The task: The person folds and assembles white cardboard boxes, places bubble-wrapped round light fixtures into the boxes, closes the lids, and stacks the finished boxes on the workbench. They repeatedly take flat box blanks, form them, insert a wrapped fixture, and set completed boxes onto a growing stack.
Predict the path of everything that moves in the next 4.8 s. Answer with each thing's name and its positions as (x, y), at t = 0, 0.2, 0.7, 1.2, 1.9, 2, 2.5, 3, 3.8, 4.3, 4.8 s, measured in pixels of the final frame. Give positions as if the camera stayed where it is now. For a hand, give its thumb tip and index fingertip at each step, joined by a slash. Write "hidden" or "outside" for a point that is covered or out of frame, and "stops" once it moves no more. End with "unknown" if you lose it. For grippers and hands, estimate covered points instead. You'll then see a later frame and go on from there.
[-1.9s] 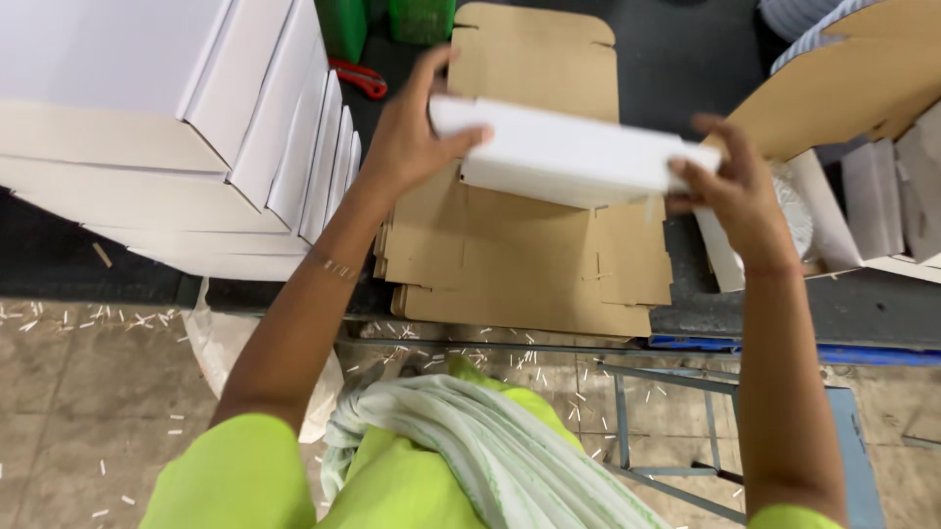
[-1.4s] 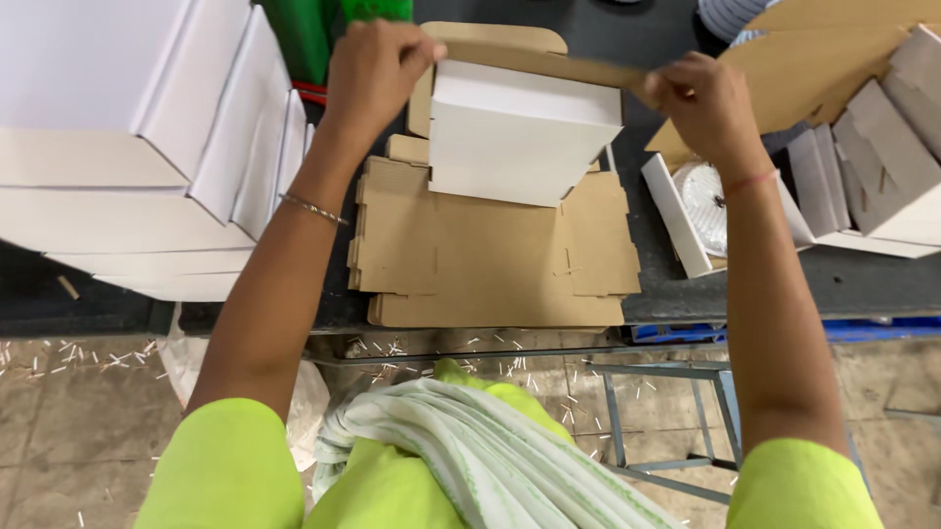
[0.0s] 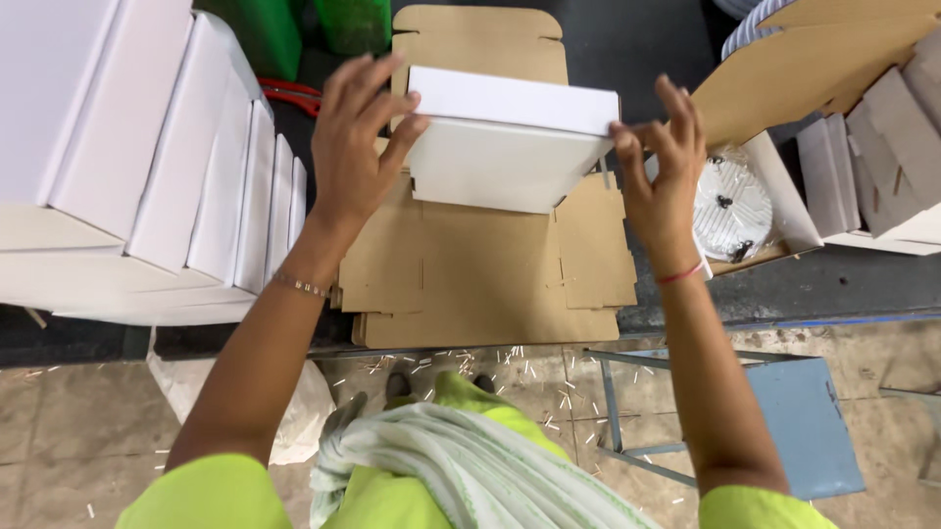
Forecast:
closed white cardboard box: (507, 135) (504, 140) (515, 174) (483, 195) (83, 32) (18, 40) (33, 99) (92, 194) stops
brown and white foldable box blank: (488, 242) (488, 242) (488, 242) (488, 242) (488, 242) (488, 242) (488, 242) (488, 242) (488, 242) (490, 240) (520, 227)
left hand: (428, 107)/(412, 97) (423, 92)/(410, 81) (418, 158)/(406, 157) (305, 357)/(295, 341) outside outside outside (156, 336)/(53, 289) (581, 389)/(602, 340) (368, 252)/(321, 236) (410, 241)/(369, 225)
right hand: (615, 134)/(616, 128) (611, 155)/(631, 141) (625, 208)/(587, 225) (616, 191)/(587, 189) (227, 9)/outside (199, 7)/outside unknown

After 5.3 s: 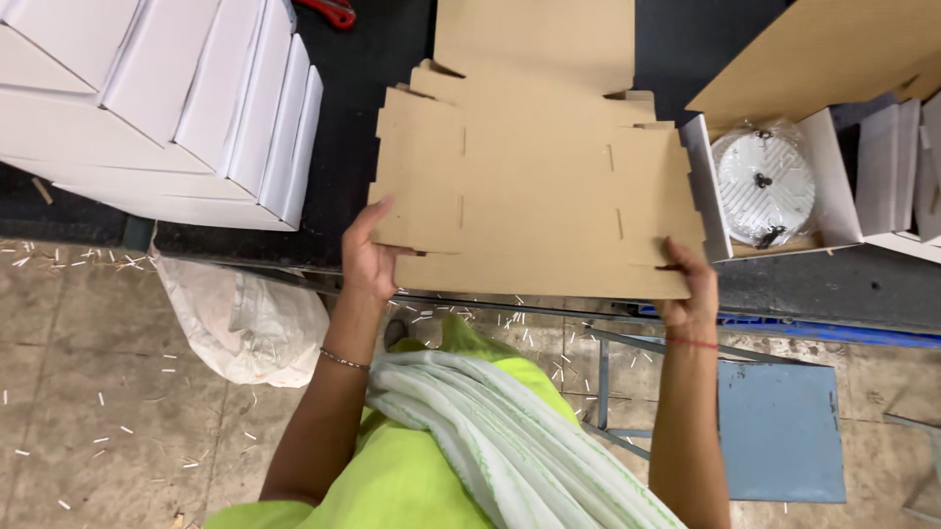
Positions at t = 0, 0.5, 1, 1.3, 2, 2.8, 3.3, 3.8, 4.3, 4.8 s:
left hand: (380, 200)/(400, 194) (456, 225)/(449, 184) (537, 239)/(510, 177) (469, 109)/(452, 123) (483, 129)/(485, 101) (469, 77)/(474, 58) (479, 302)/(482, 263) (465, 264)/(473, 233) (500, 28)/(512, 55) (467, 42)/(486, 70)
right hand: (679, 242)/(671, 236) (630, 245)/(640, 228) (575, 215)/(566, 194) (626, 115)/(613, 122) (563, 144)/(593, 116) (669, 127)/(637, 122) (548, 320)/(556, 298) (543, 278)/(529, 263) (545, 260)/(534, 251) (543, 260)/(533, 249)

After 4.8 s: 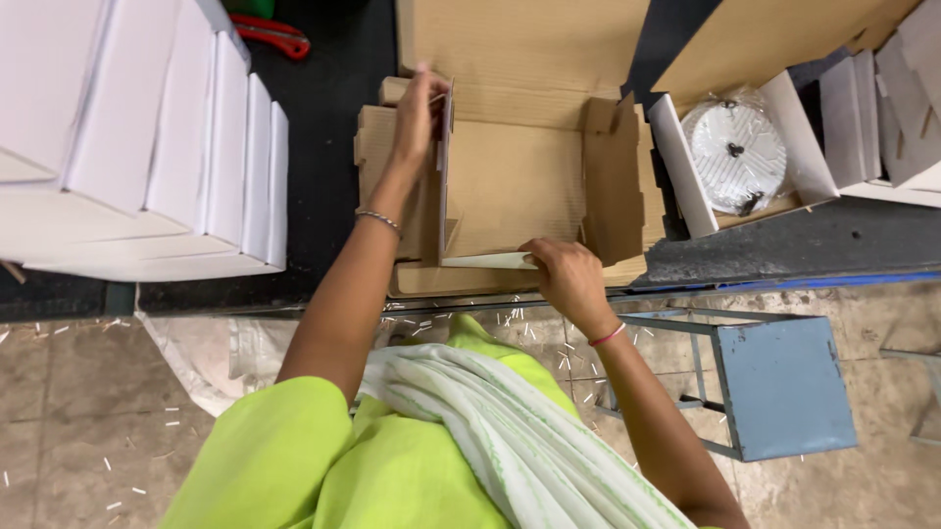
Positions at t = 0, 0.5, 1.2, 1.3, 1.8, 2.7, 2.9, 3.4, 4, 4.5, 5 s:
brown and white foldable box blank: (518, 184) (513, 178) (526, 189) (526, 191) (529, 165) (525, 176) (498, 166) (503, 141) (503, 138) (502, 140) (506, 124)
left hand: (428, 55)/(451, 80) (445, 98)/(433, 71) (477, 136)/(437, 109) (467, 137)/(433, 105) (458, 170)/(419, 153) (451, 158)/(456, 149) (438, 161)/(448, 121) (456, 182)/(464, 174) (516, 228)/(499, 224) (505, 238)/(498, 229) (502, 187)/(487, 156)
right hand: (536, 259)/(525, 250) (538, 262)/(509, 238) (502, 271)/(499, 262) (502, 271)/(500, 263) (497, 256)/(501, 228) (501, 259)/(499, 234) (623, 221)/(600, 186) (598, 236)/(592, 198) (606, 213)/(575, 198) (613, 207)/(579, 192) (586, 154)/(552, 147)

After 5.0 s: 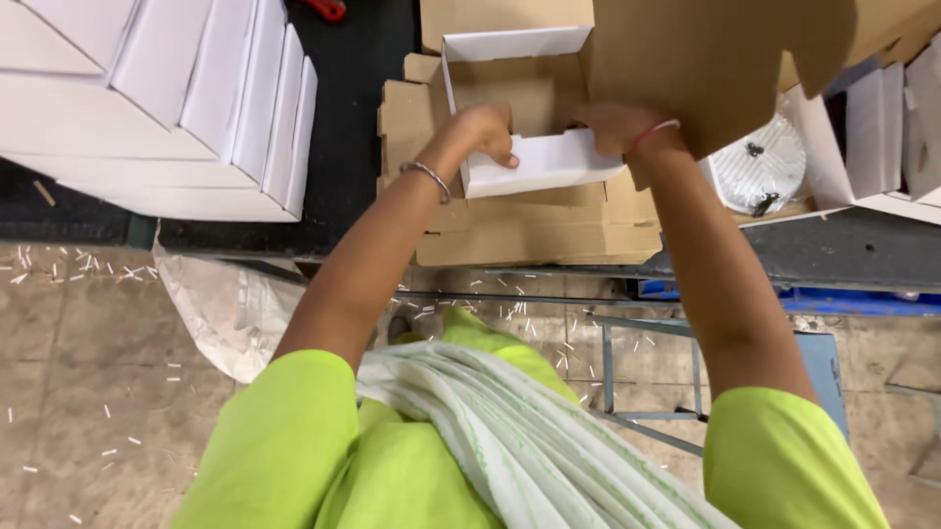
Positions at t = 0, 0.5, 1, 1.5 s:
brown and white foldable box blank: (529, 103) (525, 113) (507, 135) (514, 145)
left hand: (519, 165)/(508, 135) (531, 184)/(519, 176) (588, 201)/(579, 158) (385, 158)/(377, 145)
right hand: (606, 140)/(572, 131) (553, 195)/(562, 168) (592, 168)/(588, 132) (556, 217)/(540, 201)

